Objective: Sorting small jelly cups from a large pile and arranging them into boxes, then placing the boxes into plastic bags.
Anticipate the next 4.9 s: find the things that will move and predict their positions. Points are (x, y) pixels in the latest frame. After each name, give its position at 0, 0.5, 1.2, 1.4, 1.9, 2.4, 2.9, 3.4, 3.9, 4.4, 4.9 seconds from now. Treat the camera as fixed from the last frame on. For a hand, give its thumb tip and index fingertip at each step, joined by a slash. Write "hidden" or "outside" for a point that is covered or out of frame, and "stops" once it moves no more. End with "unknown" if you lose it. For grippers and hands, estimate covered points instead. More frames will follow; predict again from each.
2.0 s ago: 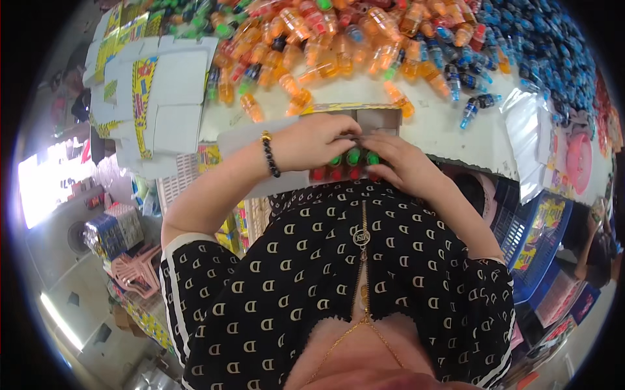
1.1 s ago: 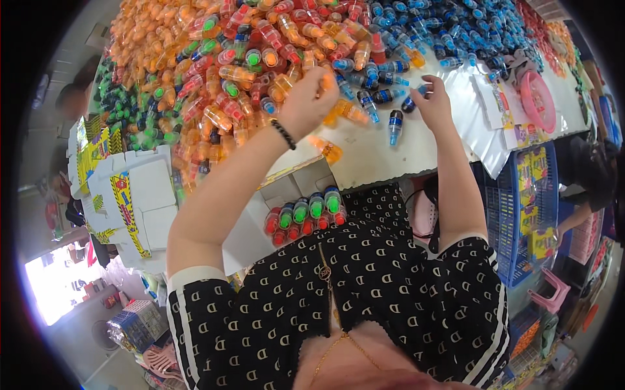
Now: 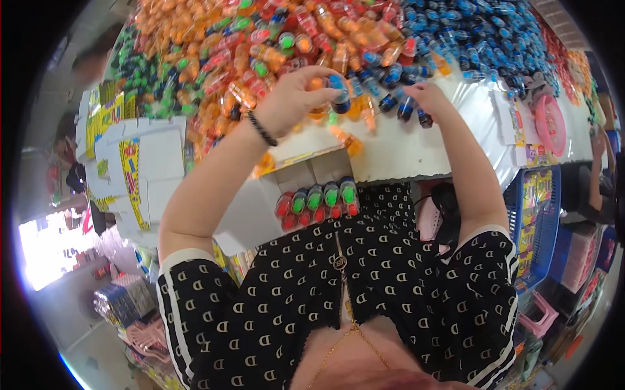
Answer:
orange and blue jelly cup pair: (328, 93) (273, 166) (281, 186) (299, 193) (300, 196) (299, 197) (285, 194) stops
bunch of blue jelly cups: (406, 106) (407, 107) (395, 118) (324, 181) (318, 182) (322, 183) stops
bunch of three orange jelly cups: hidden hidden hidden hidden hidden hidden hidden hidden (236, 121) (251, 142) (270, 169)
pair of orange jelly cups: hidden hidden hidden hidden hidden (340, 141) (336, 140) (371, 118) (375, 106) (358, 93) (354, 99)
left hand: (336, 94)/(336, 79) (277, 173)/(282, 152) (285, 193)/(289, 173) (296, 200)/(302, 182) (302, 211)/(308, 176) (305, 213)/(307, 184) (278, 181)/(284, 164) (255, 146)/(259, 133) (259, 117)/(257, 112) (331, 99)/(335, 90) (292, 160)/(290, 151)
right hand: (402, 88)/(407, 92) (401, 86)/(404, 94) (393, 98)/(392, 91) (325, 188)/(318, 176) (323, 194)/(311, 184) (326, 193)/(311, 174) (346, 163)/(338, 140) (363, 120)/(354, 103) (370, 95)/(372, 83) (351, 87)/(363, 82) (342, 92)/(347, 78)

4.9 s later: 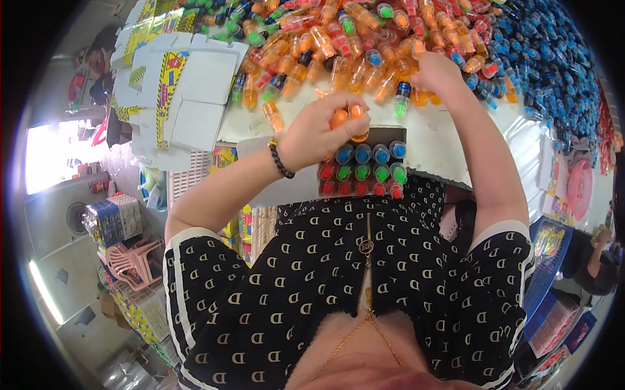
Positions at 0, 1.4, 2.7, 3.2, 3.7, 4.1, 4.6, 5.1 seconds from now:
yellow cardboard display box: (359, 164) (359, 164) (354, 157) (357, 159) (356, 161) (362, 161) (357, 151) (360, 149)
bunch of three orange jelly cups: (349, 119) (342, 133) (347, 132) (347, 132) (347, 132) (347, 132) hidden hidden
pair of orange jelly cups: (423, 90) (393, 135) (385, 125) (387, 130) (383, 131) (383, 131) hidden hidden
left hand: (365, 120)/(361, 112) (340, 138)/(324, 133) (259, 129)/(276, 127) (354, 134)/(356, 111) (243, 146)/(246, 146) (321, 158)/(313, 127) (345, 153)/(327, 113) (343, 152)/(328, 112)
right hand: (415, 79)/(422, 68) (380, 142)/(377, 128) (393, 102)/(385, 101) (380, 103)/(374, 105) (384, 100)/(376, 95) (411, 110)/(397, 100) (399, 127)/(395, 105) (429, 129)/(428, 109)

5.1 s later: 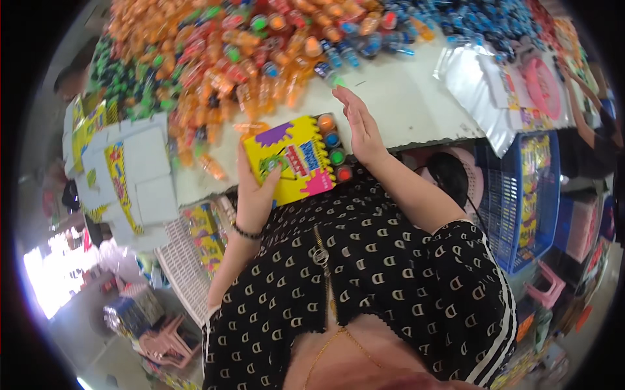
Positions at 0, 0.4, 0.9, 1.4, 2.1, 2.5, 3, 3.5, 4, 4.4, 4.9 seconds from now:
yellow cardboard display box: (293, 160) (299, 157) (293, 162) (285, 166) (285, 166) (285, 166) (285, 166) (295, 159) (314, 175) (308, 179) (301, 174)
clear plastic bag: (469, 90) (468, 81) (468, 71) (207, 84) (174, 132) (190, 99) (265, 103) (277, 88) (288, 96) (286, 107) (282, 111)
left hand: (278, 170)/(250, 140) (281, 168)/(275, 140) (293, 151)/(298, 142) (222, 121)/(234, 123) (206, 119)/(192, 116) (167, 149)/(164, 144) (249, 142)/(250, 138) (260, 141)/(259, 137) (265, 150)/(265, 152) (274, 170)/(271, 162) (266, 167)/(264, 160)
right hand: (351, 109)/(343, 89) (472, 99)/(477, 101) (484, 57)/(483, 59) (246, 121)/(239, 108) (244, 112)/(229, 103) (304, 33)/(305, 35) (344, 115)/(336, 104) (350, 119)/(343, 110) (351, 125)/(356, 121) (356, 134)/(356, 129) (363, 146)/(359, 136)

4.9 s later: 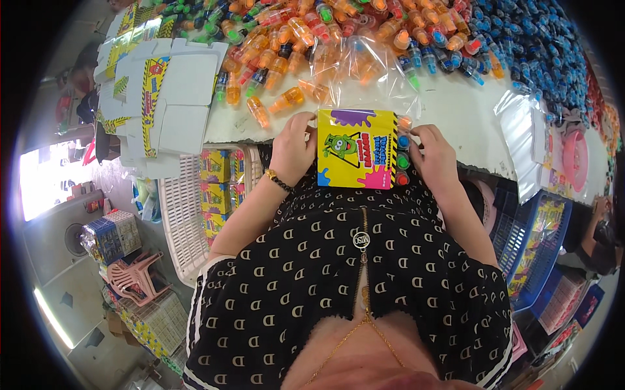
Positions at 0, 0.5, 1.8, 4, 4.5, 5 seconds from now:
yellow cardboard display box: (359, 148) (359, 145) (360, 157) (211, 172) (201, 179) (209, 170)
clear plastic bag: (363, 83) (361, 88) (362, 121) (213, 170) (202, 176) hidden
left hand: (316, 132)/(316, 124) (314, 150)/(317, 134) (318, 174)/(322, 166) (217, 161)/(224, 156) (217, 169)/(212, 164) (178, 123)/(177, 120)
right hand: (414, 145)/(415, 135) (414, 142)/(414, 134) (411, 183)/(415, 179) (583, 180)/(585, 185) (458, 47)/(447, 37) (440, 140)/(433, 136)

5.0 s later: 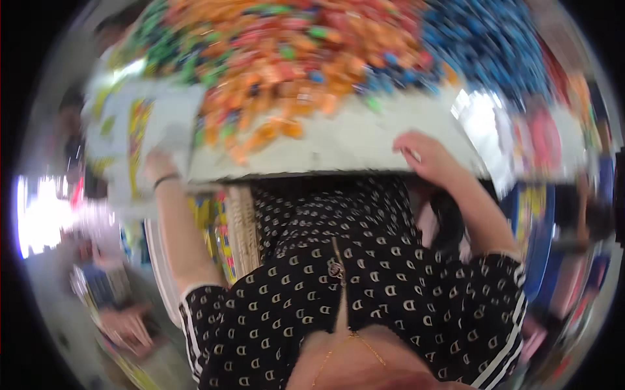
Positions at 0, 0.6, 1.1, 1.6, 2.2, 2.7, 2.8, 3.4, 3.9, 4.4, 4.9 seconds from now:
yellow cardboard display box: (146, 136) (141, 127) (135, 127) (147, 107) (284, 117) (315, 144) (330, 155) (311, 165) (314, 165) (306, 157) (314, 168)
left hand: (164, 161)/(162, 158) (122, 130)/(124, 122) (115, 125)/(117, 120) (115, 117)/(114, 114) (302, 133)/(305, 122) (256, 121)/(256, 109) (277, 134)/(274, 119) (298, 173)/(282, 141) (302, 164)/(300, 138) (310, 165)/(293, 120) (295, 150)/(293, 135)
right hand: (407, 153)/(400, 150) (403, 296)/(413, 300) (424, 260)/(430, 266) (442, 217)/(441, 205) (422, 165)/(420, 152) (347, 158)/(346, 148) (335, 167)/(337, 159) (355, 156)/(348, 134) (347, 176)/(322, 147) (350, 166)/(340, 108) (366, 166)/(362, 131)

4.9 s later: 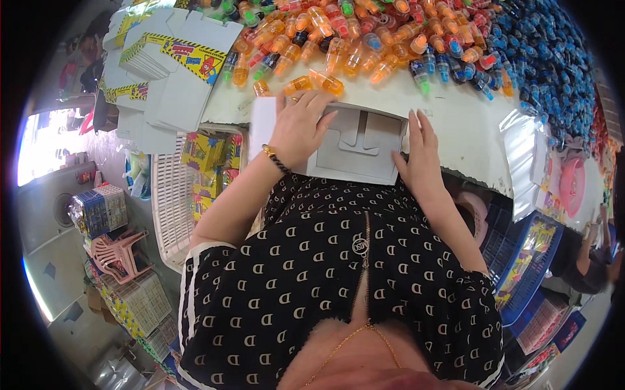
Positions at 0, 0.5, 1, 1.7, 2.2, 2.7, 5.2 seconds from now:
yellow cardboard display box: (352, 143) (363, 143) (352, 127) stops
left hand: (331, 114)/(332, 97) (334, 109)/(335, 97) (488, 377)/(495, 359) (428, 308)/(494, 301) unknown
right hand: (402, 150)/(409, 112) (368, 148)/(353, 132) (434, 99)/(426, 91) unknown

